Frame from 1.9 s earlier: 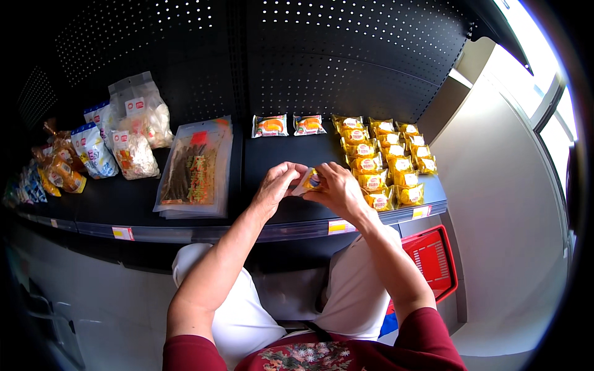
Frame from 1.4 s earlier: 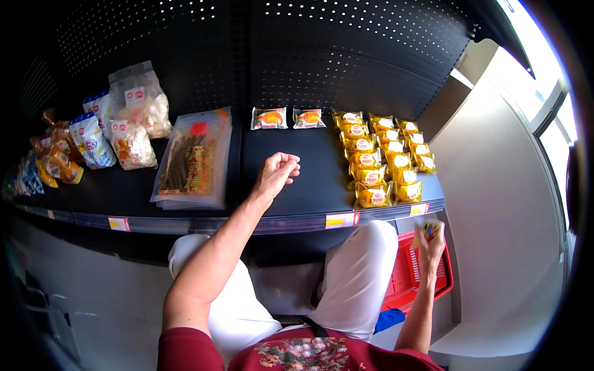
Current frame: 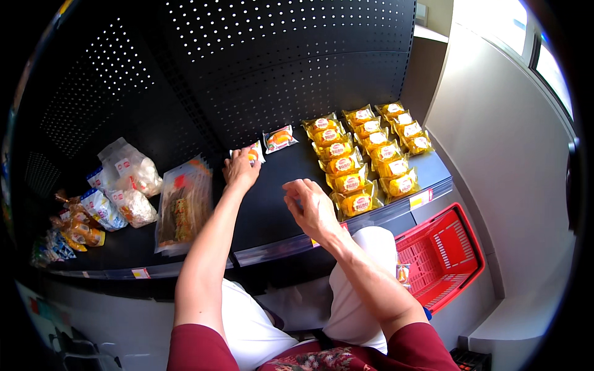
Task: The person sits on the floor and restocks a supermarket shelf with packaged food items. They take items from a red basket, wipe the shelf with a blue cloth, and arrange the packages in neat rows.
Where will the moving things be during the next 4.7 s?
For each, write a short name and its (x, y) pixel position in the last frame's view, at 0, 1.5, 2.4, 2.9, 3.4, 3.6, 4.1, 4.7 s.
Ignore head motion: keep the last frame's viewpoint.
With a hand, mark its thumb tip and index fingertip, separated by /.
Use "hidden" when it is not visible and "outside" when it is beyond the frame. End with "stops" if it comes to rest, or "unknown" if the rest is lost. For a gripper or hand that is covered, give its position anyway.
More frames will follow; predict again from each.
orange cake snack packet: (250, 153) (420, 213) hidden hidden hidden hidden hidden hidden
orange cake snack packet: (279, 139) (279, 139) (279, 139) (287, 146) (274, 206) (275, 206) (290, 221) (422, 274)
left hand: (258, 165)/(248, 149) (265, 197)/(271, 195) (283, 161)/(274, 143) (291, 160)/(284, 137) (266, 209)/(257, 191) (263, 204)/(252, 190) (268, 206)/(274, 200) (271, 206)/(275, 207)
right hand: (290, 199)/(288, 189) (432, 216)/(435, 201) (369, 198)/(370, 183) (306, 218)/(302, 205) (299, 215)/(308, 192) (291, 203)/(303, 184) (296, 219)/(302, 198) (423, 270)/(430, 265)

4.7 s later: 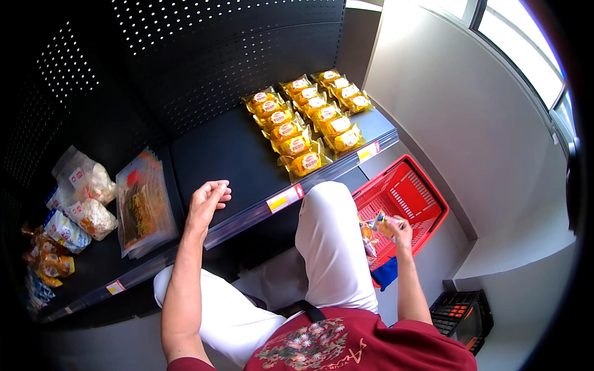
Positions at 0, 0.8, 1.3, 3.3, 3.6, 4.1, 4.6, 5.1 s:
orange cake snack packet: (387, 225) (378, 244) (378, 244) hidden hidden hidden hidden hidden
blue cloth: (385, 273) (385, 273) (387, 272) (357, 159) (327, 179) (301, 194) (247, 223) (195, 248)
left hand: (223, 183)/(227, 184) (226, 185)/(230, 188) (225, 187)/(230, 189) (225, 191)/(229, 193) (220, 193)/(225, 195) (220, 198)/(225, 199) (241, 231)/(246, 233) (276, 285)/(277, 273)
right hand: (387, 222)/(393, 216) (402, 246)/(413, 244) (397, 265)/(402, 272) (370, 147)/(371, 153) (347, 166)/(348, 169) (327, 180)/(329, 184) (272, 211)/(278, 211) (223, 227)/(226, 228)

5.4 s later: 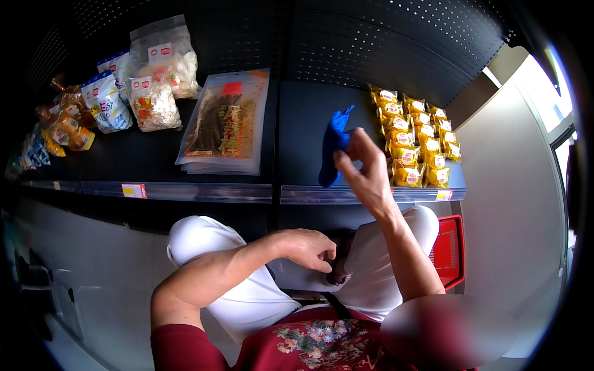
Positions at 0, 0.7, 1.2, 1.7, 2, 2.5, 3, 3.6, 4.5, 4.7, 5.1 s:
blue cloth: (334, 147) (285, 141) (300, 87) (342, 90) (348, 130) (313, 135) (307, 91) (330, 131) (351, 56) (336, 78) outside
left hand: (328, 272)/(328, 257) (326, 265)/(326, 254) (324, 270)/(324, 259) (326, 268)/(324, 259) (328, 271)/(327, 262) (329, 280)/(326, 272) (325, 274)/(319, 266) stops
right hand: (333, 157)/(340, 154) (294, 156)/(287, 147) (303, 98)/(297, 92) (343, 103)/(342, 97) (357, 145)/(351, 139) (325, 147)/(318, 140) (318, 106)/(309, 99) (344, 145)/(335, 136) (355, 66)/(359, 57) (342, 86)/(344, 78) outside

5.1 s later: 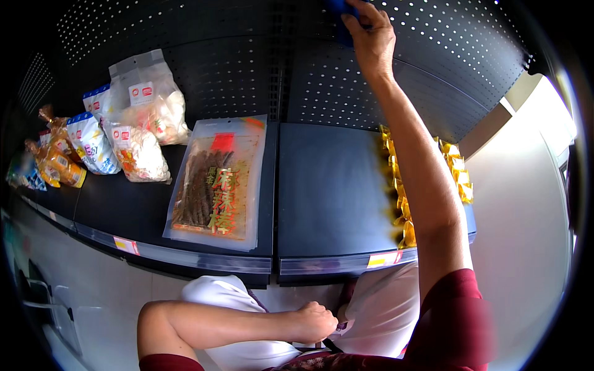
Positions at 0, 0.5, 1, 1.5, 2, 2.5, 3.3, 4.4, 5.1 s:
blue cloth: (342, 17) (283, 114) (369, 58) (285, 123) (293, 147) (305, 225) (364, 271) (438, 328) (392, 341)
left hand: (322, 336)/(320, 326) (322, 329)/(320, 325) (319, 327)/(318, 324) (320, 325)/(319, 323) (315, 322)/(317, 316) (318, 314)/(314, 308) (369, 292)/(367, 278) (372, 300)/(372, 275) (362, 278)/(358, 264)
right hand: (347, 25)/(348, 8) (295, 119)/(287, 115) (374, 74)/(372, 62) (300, 131)/(292, 119) (307, 161)/(295, 149) (329, 242)/(310, 233) (386, 280)/(382, 257) (452, 325)/(452, 320) (419, 336)/(418, 336)

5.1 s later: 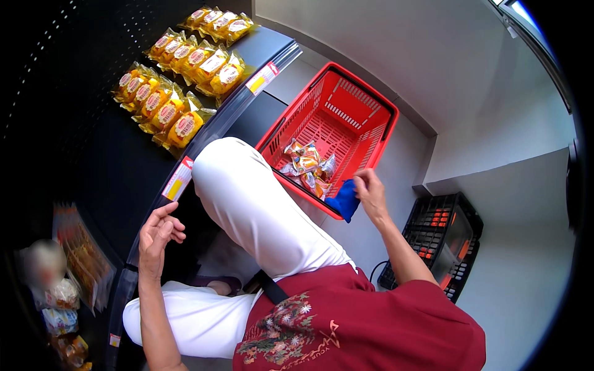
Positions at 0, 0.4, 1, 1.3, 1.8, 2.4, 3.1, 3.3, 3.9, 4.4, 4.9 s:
orange cake snack packet: hidden hidden (323, 174) (316, 140) (165, 209) (93, 188) (87, 170) (86, 167) (82, 164) (82, 160) (79, 166)
left hand: (170, 221)/(175, 205) (175, 221)/(183, 204) (179, 219)/(185, 202) (185, 208)/(186, 188) (170, 207)/(177, 183) (95, 193)/(102, 186) (89, 178)/(87, 185) (89, 176)/(86, 182) (86, 172)/(80, 175) (92, 167)/(82, 169) (122, 169)/(123, 166)
right hand: (356, 178)/(357, 177) (304, 182)/(315, 179) (338, 167)/(341, 166) (351, 139)/(354, 141) (212, 169)/(211, 171) (112, 170)/(118, 166) (98, 159)/(104, 151) (97, 157)/(100, 153) (96, 155)/(97, 153) (96, 151)/(96, 144) (105, 106)/(99, 103)

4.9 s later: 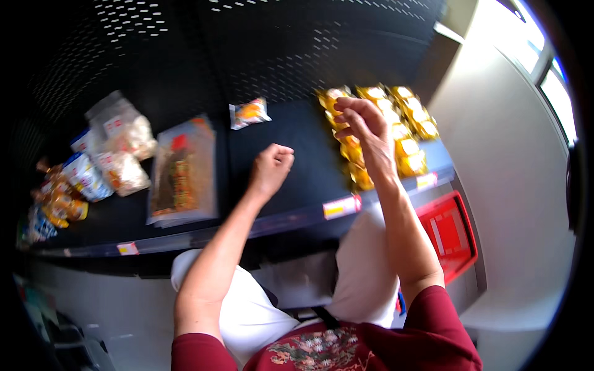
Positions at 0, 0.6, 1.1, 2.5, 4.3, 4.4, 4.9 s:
orange cake snack packet: hidden hidden (393, 266) (445, 214) (250, 128) stops
left hand: (290, 154)/(290, 152) (293, 164)/(294, 163) (292, 166)/(292, 165) (302, 159)/(305, 154) (249, 136)/(237, 133) (249, 137)/(235, 131) (289, 162)/(288, 153)
right hand: (350, 112)/(343, 102) (405, 256)/(408, 256) (398, 253)/(396, 258) (460, 221)/(458, 224) (270, 131)/(269, 128) (271, 131)/(271, 129) (351, 143)/(345, 137)

